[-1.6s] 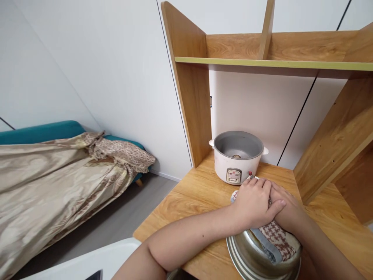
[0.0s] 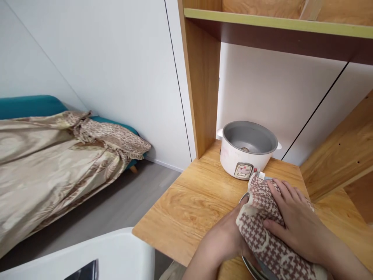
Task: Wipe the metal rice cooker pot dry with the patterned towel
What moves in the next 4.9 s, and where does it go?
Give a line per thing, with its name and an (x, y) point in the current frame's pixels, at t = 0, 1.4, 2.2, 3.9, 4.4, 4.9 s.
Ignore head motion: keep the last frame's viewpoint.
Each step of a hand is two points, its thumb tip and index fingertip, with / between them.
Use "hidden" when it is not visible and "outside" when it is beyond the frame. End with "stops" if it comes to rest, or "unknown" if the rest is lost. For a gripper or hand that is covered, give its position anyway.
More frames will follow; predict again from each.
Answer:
brown and cream patterned towel: (271, 226) (278, 235) (277, 236) (277, 232) stops
left hand: (262, 263)/(260, 196) (266, 250)/(264, 199) (267, 247)/(264, 198) (263, 244)/(261, 197) (262, 244)/(263, 200) (261, 254)/(261, 201)
right hand: (264, 217)/(268, 183) (265, 218)/(265, 185) (262, 230)/(266, 183) (263, 219)/(271, 215) (264, 223)/(273, 220) (266, 223)/(270, 221)

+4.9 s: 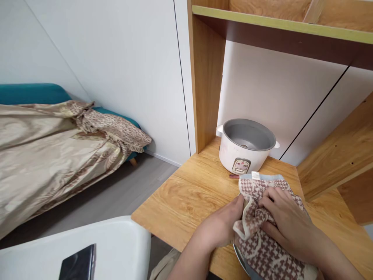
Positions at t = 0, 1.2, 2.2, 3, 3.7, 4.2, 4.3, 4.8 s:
left hand: (252, 244)/(256, 196) (254, 268)/(256, 187) (250, 242)/(261, 202) (254, 237)/(261, 204) (254, 234)/(257, 200) (253, 235)/(258, 202) (253, 236)/(257, 204) (255, 236)/(259, 201)
right hand: (258, 215)/(262, 214) (268, 195)/(270, 185) (257, 212)/(250, 188) (255, 231)/(248, 190) (257, 213)/(254, 184) (256, 216)/(252, 186) (256, 218)/(251, 187) (256, 208)/(256, 181)

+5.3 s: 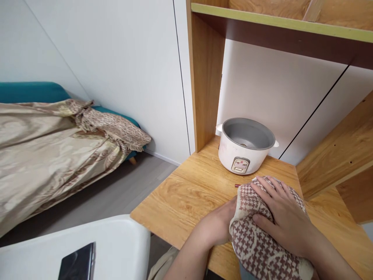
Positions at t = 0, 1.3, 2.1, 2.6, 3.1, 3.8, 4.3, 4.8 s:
right hand: (253, 214)/(251, 184) (253, 223)/(247, 189) (253, 213)/(250, 184) (253, 215)/(250, 185) (254, 211)/(250, 184) (255, 212)/(251, 184) (256, 208)/(254, 181) (256, 206)/(255, 181)

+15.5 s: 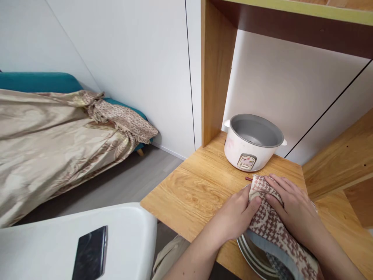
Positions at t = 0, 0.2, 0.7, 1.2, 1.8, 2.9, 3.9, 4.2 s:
left hand: (261, 196)/(263, 187) (262, 199)/(264, 188) (265, 207)/(264, 188) (267, 260)/(264, 184) (256, 270)/(259, 184) (257, 261)/(262, 182) (256, 261)/(263, 188) (254, 265)/(260, 183)
right hand: (268, 194)/(265, 178) (264, 198)/(266, 176) (266, 198)/(268, 176) (266, 204)/(267, 176) (267, 198)/(265, 178) (263, 207)/(264, 177) (263, 201)/(263, 178) (268, 193)/(266, 181)

